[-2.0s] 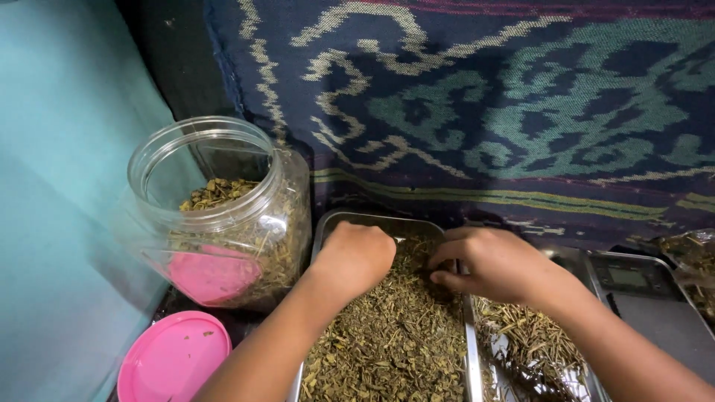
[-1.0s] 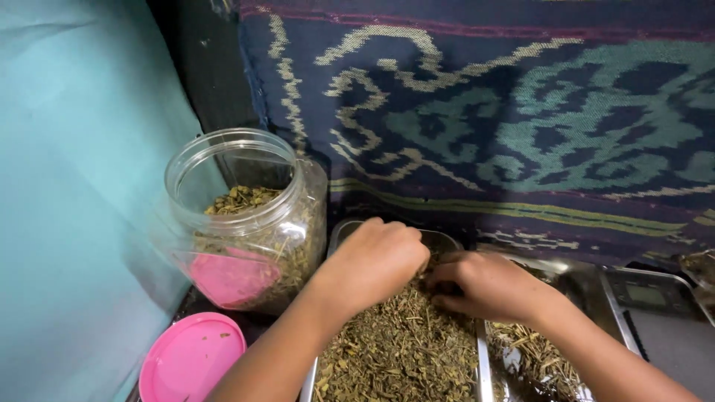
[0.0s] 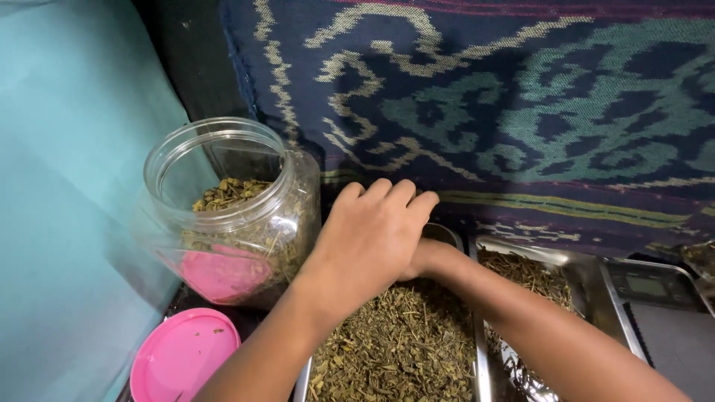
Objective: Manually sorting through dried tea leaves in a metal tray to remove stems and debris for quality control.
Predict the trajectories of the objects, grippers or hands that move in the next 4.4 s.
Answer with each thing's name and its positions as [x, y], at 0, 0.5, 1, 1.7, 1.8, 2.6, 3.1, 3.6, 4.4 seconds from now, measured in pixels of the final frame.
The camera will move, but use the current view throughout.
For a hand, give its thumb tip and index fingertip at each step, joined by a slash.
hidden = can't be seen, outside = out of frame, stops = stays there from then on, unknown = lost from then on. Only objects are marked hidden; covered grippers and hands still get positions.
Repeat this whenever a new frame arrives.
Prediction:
left hand: [412, 242]/[428, 206] [411, 206]/[411, 203] [396, 303]/[391, 301] [412, 297]/[401, 304] [399, 290]/[391, 293] [404, 331]/[396, 320] [396, 279]/[395, 298] [411, 232]/[409, 247] [431, 257]/[416, 266]
right hand: [344, 268]/[340, 264] [400, 295]/[393, 303] [442, 281]/[431, 273] [444, 299]/[428, 282] [438, 300]/[427, 285] [445, 304]/[424, 283] [436, 307]/[423, 287] [426, 289]/[416, 272] [444, 263]/[440, 269]

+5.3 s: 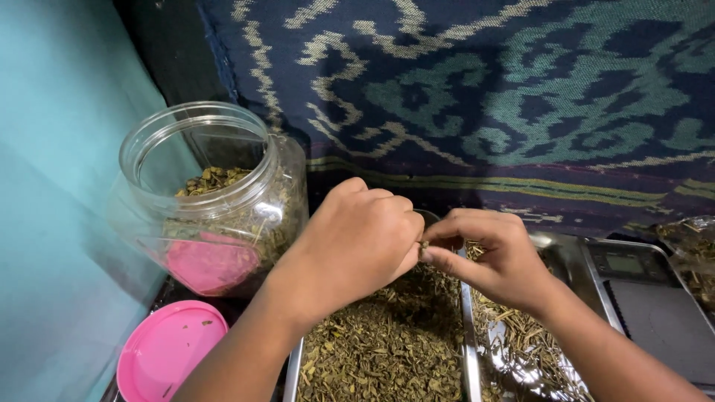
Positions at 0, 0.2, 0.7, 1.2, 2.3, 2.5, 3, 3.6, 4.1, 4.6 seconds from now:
left hand: [421, 241]/[401, 246] [416, 251]/[405, 247] [427, 249]/[407, 244] [396, 156]/[400, 159] [383, 184]/[376, 178] [374, 193]/[360, 199] [400, 210]/[374, 220] [275, 128]/[257, 83] [400, 221]/[389, 176] [397, 223]/[389, 181]
right hand: [421, 257]/[419, 245] [427, 247]/[426, 248] [439, 245]/[428, 237] [424, 261]/[416, 252] [349, 247]/[359, 233] [350, 243]/[363, 234] [395, 222]/[396, 222] [395, 245]/[391, 232] [392, 306]/[379, 269] [396, 263]/[393, 248]

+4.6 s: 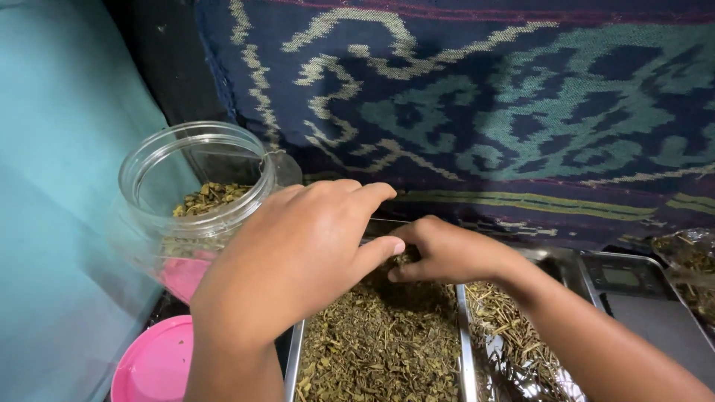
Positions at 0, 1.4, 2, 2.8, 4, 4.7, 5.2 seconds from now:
left hand: [391, 243]/[384, 201] [397, 288]/[393, 289] [384, 265]/[376, 270] [418, 340]/[414, 354] [429, 257]/[406, 269] [218, 139]/[207, 134] [412, 315]/[442, 293]
right hand: [392, 280]/[389, 264] [441, 284]/[434, 273] [404, 282]/[406, 278] [401, 283]/[399, 276] [401, 282]/[424, 285] [401, 279]/[396, 275] [408, 282]/[412, 279]

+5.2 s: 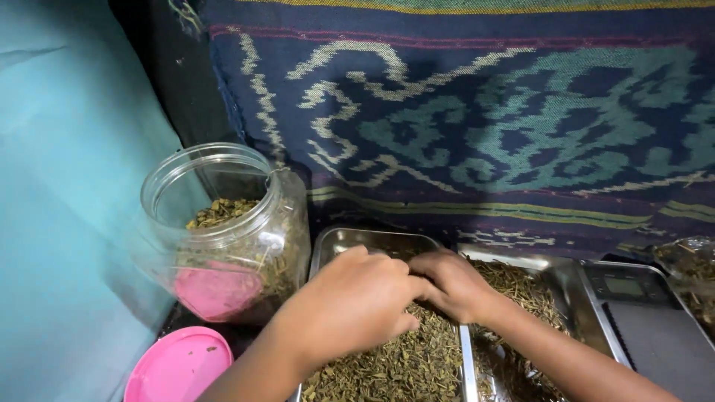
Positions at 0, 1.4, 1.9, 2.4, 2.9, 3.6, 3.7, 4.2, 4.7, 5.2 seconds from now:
left hand: [408, 320]/[437, 298] [366, 263]/[373, 277] [365, 260]/[371, 270] [370, 283]/[370, 291] [365, 272]/[365, 281] [357, 269]/[371, 281] [360, 271]/[370, 285] [364, 271]/[366, 284] stops
right hand: [406, 290]/[411, 288] [401, 345]/[384, 281] [395, 296]/[388, 288] [402, 288]/[400, 282] [380, 302]/[381, 293] [453, 284]/[444, 278] [424, 287]/[414, 270] [398, 294]/[387, 278] [386, 321]/[375, 291] [390, 334]/[377, 287]

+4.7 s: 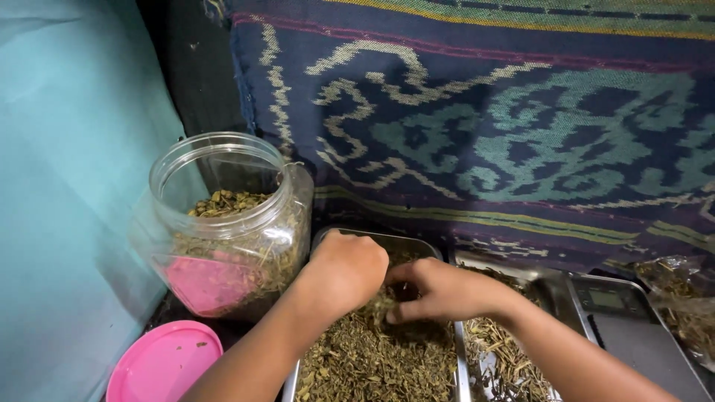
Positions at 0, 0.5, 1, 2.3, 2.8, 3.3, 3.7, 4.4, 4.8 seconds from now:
right hand: [389, 321]/[376, 291] [390, 335]/[377, 288] [384, 284]/[382, 268] [432, 266]/[406, 275] [402, 319]/[384, 304] [378, 305]/[376, 268] [376, 327]/[382, 308] [398, 313]/[396, 301] [407, 308]/[390, 301]

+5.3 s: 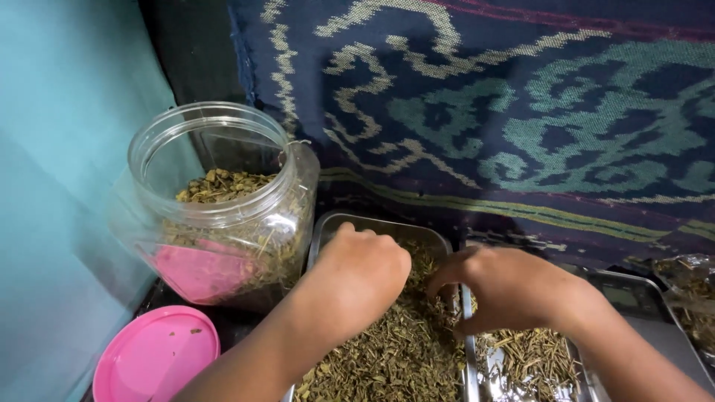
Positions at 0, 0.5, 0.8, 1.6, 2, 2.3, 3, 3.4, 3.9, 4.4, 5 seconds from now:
left hand: [374, 273]/[377, 293] [379, 263]/[384, 278] [376, 264]/[379, 287] [375, 264]/[375, 291] [374, 263]/[377, 286] [437, 284]/[412, 276] [375, 187]/[351, 214] [242, 152]/[237, 200] [422, 305]/[417, 284] [400, 294]/[375, 282] [404, 292]/[382, 282]
right hand: [463, 337]/[427, 297] [424, 321]/[402, 273] [431, 314]/[397, 292] [439, 325]/[425, 322] [439, 294]/[426, 287] [437, 258]/[444, 255] [393, 264]/[387, 251] [322, 276]/[325, 262] [371, 277]/[370, 287] [409, 288]/[401, 300] [390, 266]/[407, 279]

